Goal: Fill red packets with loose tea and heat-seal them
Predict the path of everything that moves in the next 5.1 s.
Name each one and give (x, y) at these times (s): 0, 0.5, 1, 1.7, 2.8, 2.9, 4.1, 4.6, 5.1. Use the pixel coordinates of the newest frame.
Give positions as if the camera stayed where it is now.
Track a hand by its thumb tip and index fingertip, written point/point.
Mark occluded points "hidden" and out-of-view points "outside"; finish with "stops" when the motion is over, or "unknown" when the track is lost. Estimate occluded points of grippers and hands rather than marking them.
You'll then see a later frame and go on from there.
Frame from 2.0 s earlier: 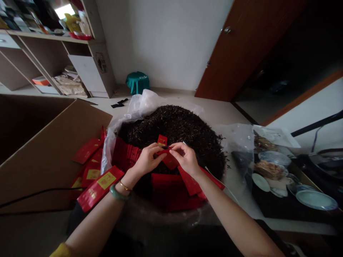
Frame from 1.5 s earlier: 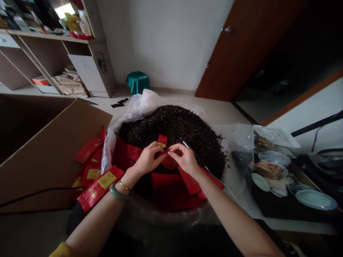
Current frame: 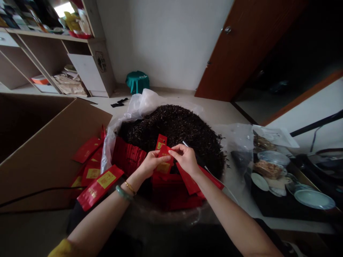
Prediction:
red tea packet with gold label: (165, 160) (165, 162) (166, 160) (166, 159) (167, 163) stops
black handheld heat sealer: (189, 148) (187, 149) (185, 149) (187, 144) (176, 153) (177, 153) (176, 154) (178, 147) (184, 144)
left hand: (172, 158)/(171, 155) (173, 157)/(171, 154) (173, 157)/(171, 154) (173, 157)/(171, 154) (176, 163)/(173, 160) (176, 163)/(173, 161) (174, 158)/(172, 156) (173, 155)/(170, 157) (168, 150)/(169, 155)
right hand: (169, 151)/(170, 152) (171, 150)/(171, 144) (188, 155)/(190, 150) (185, 150)/(186, 141) (177, 159)/(174, 152) (178, 158)/(175, 152) (178, 159)/(174, 153) (172, 157)/(175, 138) (177, 153)/(177, 139)

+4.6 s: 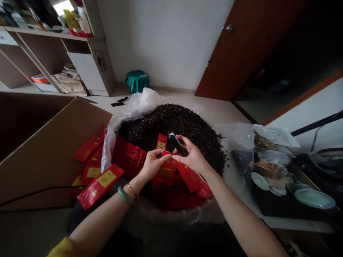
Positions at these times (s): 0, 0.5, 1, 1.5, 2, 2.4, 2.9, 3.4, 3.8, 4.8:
red tea packet with gold label: (168, 166) (167, 164) (106, 162) (99, 158) stops
red tea packet with gold label: (162, 142) (162, 142) (162, 142) (162, 142) (164, 142) (169, 143) (174, 156) (171, 162) (167, 161) (172, 157)
black handheld heat sealer: (178, 146) (185, 143) (186, 141) (182, 150) (181, 152) (184, 151) (187, 151) (193, 151) stops
left hand: (173, 155)/(170, 156) (168, 149)/(169, 154) (154, 137)/(161, 143) (161, 152)/(159, 149) (160, 150)/(161, 151) (160, 149)/(161, 149) (167, 156)/(169, 153) (168, 154)/(168, 156) (165, 152)/(167, 151) (166, 151)/(167, 154)
right hand: (172, 156)/(175, 137) (177, 152)/(177, 138) (181, 146)/(182, 138) (180, 157)/(182, 151) (181, 160)/(183, 152) (188, 159)/(187, 152) (181, 146)/(176, 141) (175, 151)/(170, 147) (172, 153)/(172, 157) (165, 162)/(163, 159)

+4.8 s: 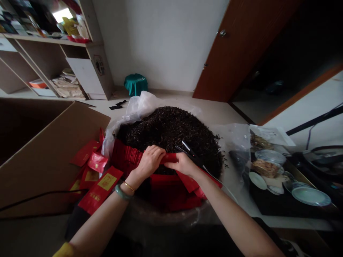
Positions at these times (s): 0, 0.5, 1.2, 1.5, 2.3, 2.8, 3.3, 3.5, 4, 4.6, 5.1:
red tea packet with gold label: (168, 158) (167, 159) (166, 162) (166, 160) (160, 150) (157, 149) (159, 151) (158, 151) (158, 151) (157, 155) (158, 157)
handful of dark loose tea leaves: hidden hidden hidden hidden hidden hidden hidden hidden (172, 154) (167, 142) (165, 145)
left hand: (164, 153)/(165, 156) (164, 153)/(167, 152) (165, 165)/(169, 151) (163, 162)/(167, 152) (156, 155)/(159, 145) (154, 155)/(159, 140) (156, 156)/(158, 146) (152, 155)/(157, 147) (153, 148)/(156, 146) (154, 152)/(158, 153) (154, 153)/(159, 152)
right hand: (163, 164)/(161, 161) (164, 156)/(160, 159) (166, 154)/(159, 157) (167, 151)/(159, 153) (174, 149)/(172, 151) (161, 178)/(148, 164) (162, 184)/(153, 169) (164, 183)/(154, 171) (170, 161)/(167, 155) (162, 146)/(162, 140) (165, 149)/(160, 143)

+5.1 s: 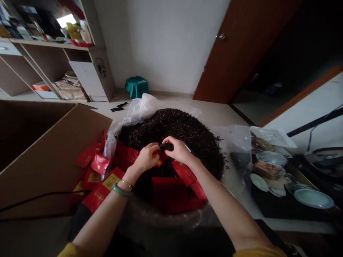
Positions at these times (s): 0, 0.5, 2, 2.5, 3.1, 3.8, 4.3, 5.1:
red tea packet with gold label: (160, 158) (161, 159) (165, 164) (166, 167) (166, 165) (169, 166) (168, 168) (166, 161)
left hand: (156, 154)/(161, 153) (158, 153)/(162, 152) (166, 166)/(165, 165) (164, 166)/(165, 166) (166, 163)/(168, 157) (170, 158)/(167, 158) (169, 154)/(167, 157) (166, 164)/(167, 155)
right hand: (166, 151)/(161, 144) (166, 151)/(161, 148) (167, 167)/(165, 161) (177, 159)/(176, 159) (169, 164)/(169, 166) (171, 157)/(171, 155) (170, 156)/(170, 157) (169, 162)/(168, 159)

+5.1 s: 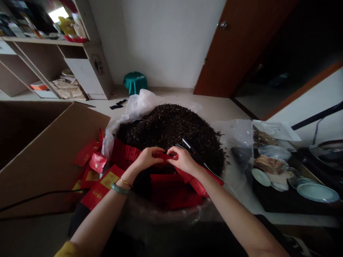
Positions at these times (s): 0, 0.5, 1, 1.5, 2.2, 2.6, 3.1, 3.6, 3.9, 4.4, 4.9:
black handheld heat sealer: (190, 150) (190, 150) (190, 150) (190, 150) (190, 150) (184, 147) (185, 140) (169, 152) stops
left hand: (165, 161)/(165, 152) (164, 164)/(166, 158) (164, 161)/(167, 158) (165, 156)/(164, 155) (171, 159)/(169, 155) (170, 158)/(169, 154) (169, 158)/(167, 154) (172, 164)/(171, 160) stops
right hand: (167, 159)/(167, 155) (165, 163)/(161, 161) (165, 161)/(161, 160) (166, 155)/(167, 150) (167, 153)/(167, 154) (179, 149)/(182, 140) (183, 146)/(183, 136) (173, 156)/(167, 149) stops

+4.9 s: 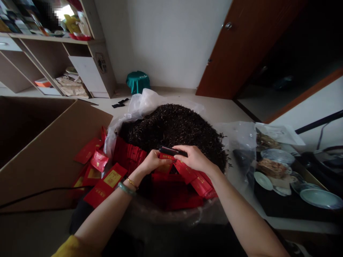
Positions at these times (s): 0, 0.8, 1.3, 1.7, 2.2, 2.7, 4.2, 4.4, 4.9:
red tea packet with gold label: (165, 163) (165, 163) (163, 160) (167, 165) (169, 166) (88, 158) stops
black handheld heat sealer: (173, 151) (173, 152) (179, 143) (183, 148) stops
red tea packet with gold label: (185, 171) (185, 171) (185, 171) (185, 171) (185, 171) (184, 169) (167, 166) (169, 169) (169, 186)
left hand: (175, 163)/(173, 158) (174, 162)/(172, 158) (165, 146)/(165, 152) (165, 145)/(163, 158) (171, 152)/(168, 158) (145, 133)/(153, 139) (174, 158)/(174, 149) (174, 161)/(178, 156) (172, 160)/(172, 155)
right hand: (176, 155)/(170, 148) (176, 156)/(169, 149) (181, 147)/(181, 139) (181, 148)/(183, 138) (173, 149)/(172, 150) (180, 165)/(180, 159) (187, 155)/(174, 145) (185, 153)/(179, 143) (179, 156)/(175, 147)

